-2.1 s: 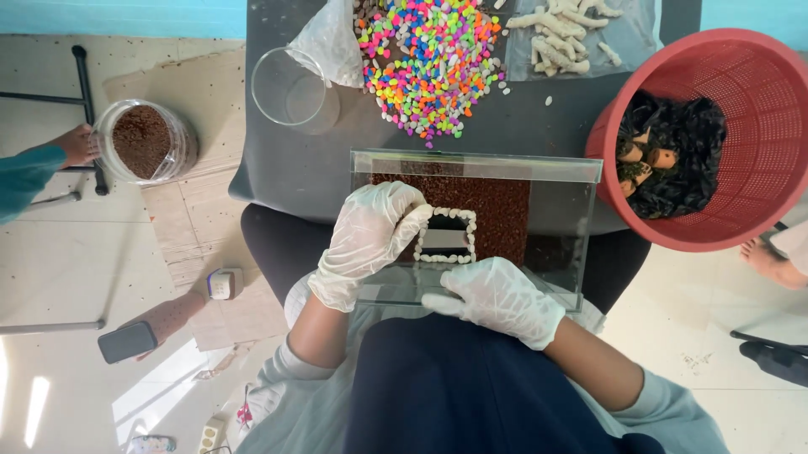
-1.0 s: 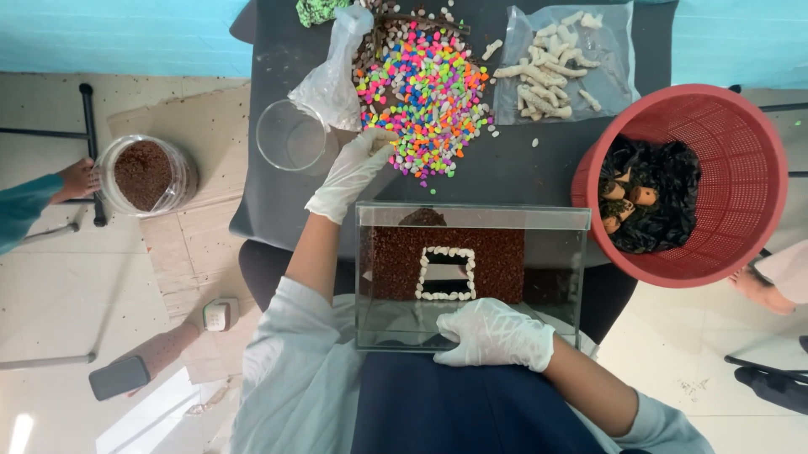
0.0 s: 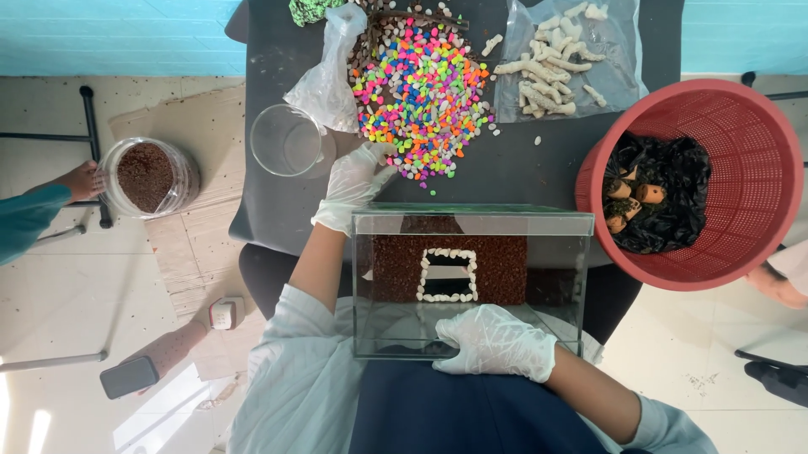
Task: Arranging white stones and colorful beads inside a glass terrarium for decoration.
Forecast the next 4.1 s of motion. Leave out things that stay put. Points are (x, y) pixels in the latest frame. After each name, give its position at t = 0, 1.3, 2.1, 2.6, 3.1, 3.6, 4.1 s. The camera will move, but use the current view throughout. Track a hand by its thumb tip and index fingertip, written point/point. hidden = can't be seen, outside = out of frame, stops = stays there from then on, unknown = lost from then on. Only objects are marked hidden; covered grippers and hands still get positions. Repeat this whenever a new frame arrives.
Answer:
left hand: (394, 170)/(392, 152) (424, 133)/(408, 81) (438, 171)/(463, 149) (441, 167)/(464, 144) (454, 156)/(457, 139) (452, 152)/(453, 147) (441, 138)/(443, 129)

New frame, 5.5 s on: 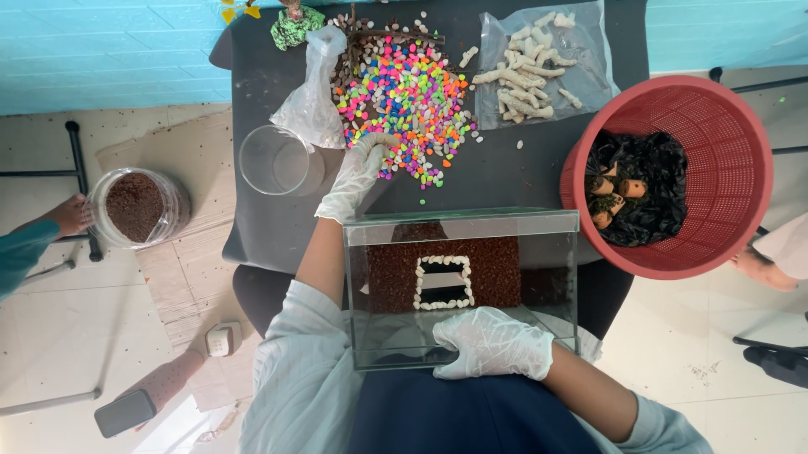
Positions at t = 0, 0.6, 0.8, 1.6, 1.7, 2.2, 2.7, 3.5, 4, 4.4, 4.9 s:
glass terrarium tank: (462, 286) (463, 285) (462, 287) (461, 286) (461, 286) (461, 290) (461, 288) (462, 288) (457, 275) (452, 268) (452, 268)
left hand: (376, 150)/(397, 148) (384, 136)/(399, 130) (378, 132)/(396, 126) (303, 236)/(323, 217) (303, 195)/(324, 181) (358, 128)/(369, 128) (379, 96)/(374, 83) (382, 120)/(369, 125) (365, 235)/(372, 228) (411, 276)/(422, 272) (418, 269)/(424, 267)
right hand: (437, 372)/(462, 353) (435, 373)/(462, 355) (435, 372)/(461, 353) (432, 363)/(446, 345) (434, 364)/(447, 346) (430, 374)/(450, 351) (430, 372)/(443, 346) (430, 366)/(441, 343) (424, 351)/(406, 312) (413, 348)/(420, 316) (413, 328)/(423, 313)

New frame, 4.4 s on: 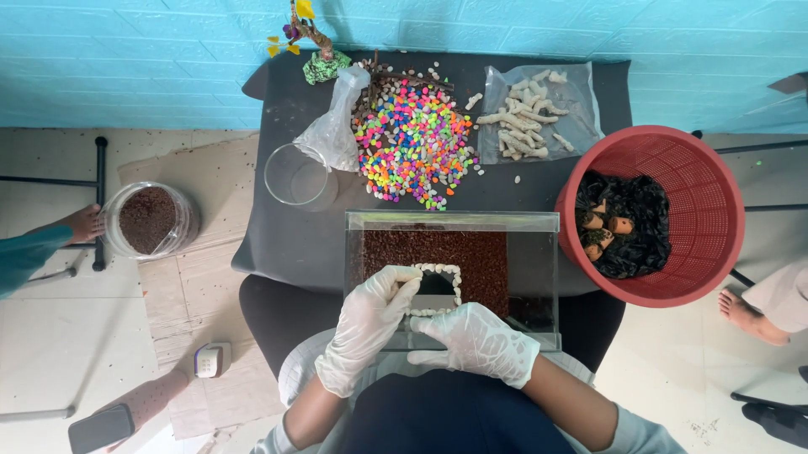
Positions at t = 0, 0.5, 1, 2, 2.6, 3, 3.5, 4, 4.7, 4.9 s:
left hand: (413, 287)/(423, 284) (419, 280)/(425, 279) (419, 283)/(424, 280) (381, 275)/(406, 269) (389, 282)/(409, 276) (391, 284)/(408, 276) (393, 284)/(408, 276) (388, 281)/(411, 272) (402, 292)/(394, 243) (407, 296)/(397, 239)
right hand: (411, 360)/(418, 331) (412, 340)/(421, 327) (419, 317)/(433, 318) (422, 270)/(423, 274) (419, 270)/(424, 264) (409, 275)/(418, 264) (410, 277)/(418, 264) (417, 271)/(426, 260) (397, 289)/(400, 286) (405, 294)/(413, 292)

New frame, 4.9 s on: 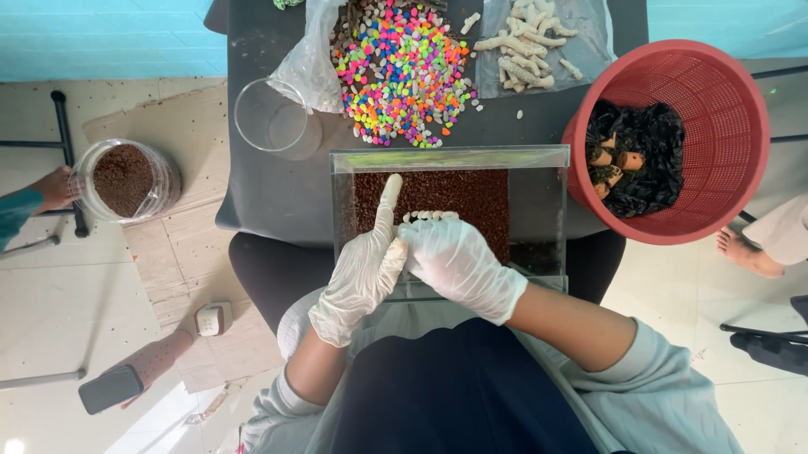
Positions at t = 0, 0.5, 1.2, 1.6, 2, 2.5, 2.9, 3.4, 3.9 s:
left hand: (404, 241)/(390, 179) (425, 258)/(419, 210) (416, 226)/(429, 238) (427, 237)/(426, 240) (394, 232)/(414, 215) (395, 239)/(415, 220) (396, 242)/(415, 220) (389, 239)/(413, 220) (389, 245)/(416, 227)
right hand: (402, 239)/(411, 238) (458, 257)/(474, 263) (440, 215)/(430, 225) (428, 232)/(417, 214) (431, 207)/(444, 212) (408, 212)/(423, 214) (408, 217)/(422, 214) (421, 219)/(437, 213) (499, 173)/(521, 190)

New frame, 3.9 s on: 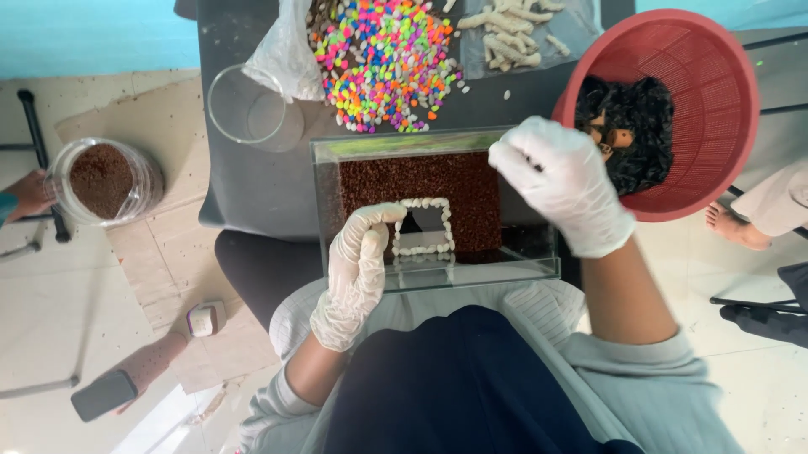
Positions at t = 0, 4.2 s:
left hand: (372, 234)/(399, 214) (338, 148)/(345, 118)
right hand: (482, 154)/(505, 171) (412, 295)/(404, 255)

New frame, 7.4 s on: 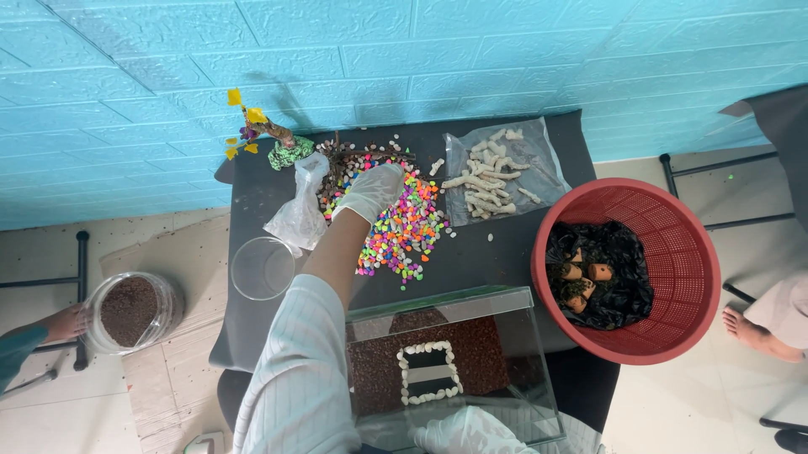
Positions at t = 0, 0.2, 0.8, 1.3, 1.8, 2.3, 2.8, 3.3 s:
small white stone: hidden hidden (411, 329) (418, 377) (424, 358) hidden hidden hidden
left hand: (400, 182)/(395, 182) (407, 162)/(404, 166) (406, 327)/(414, 319) (421, 391)/(398, 360) (403, 378)/(386, 332) (377, 387)/(371, 348) (351, 385)/(352, 349) (362, 385)/(359, 353)

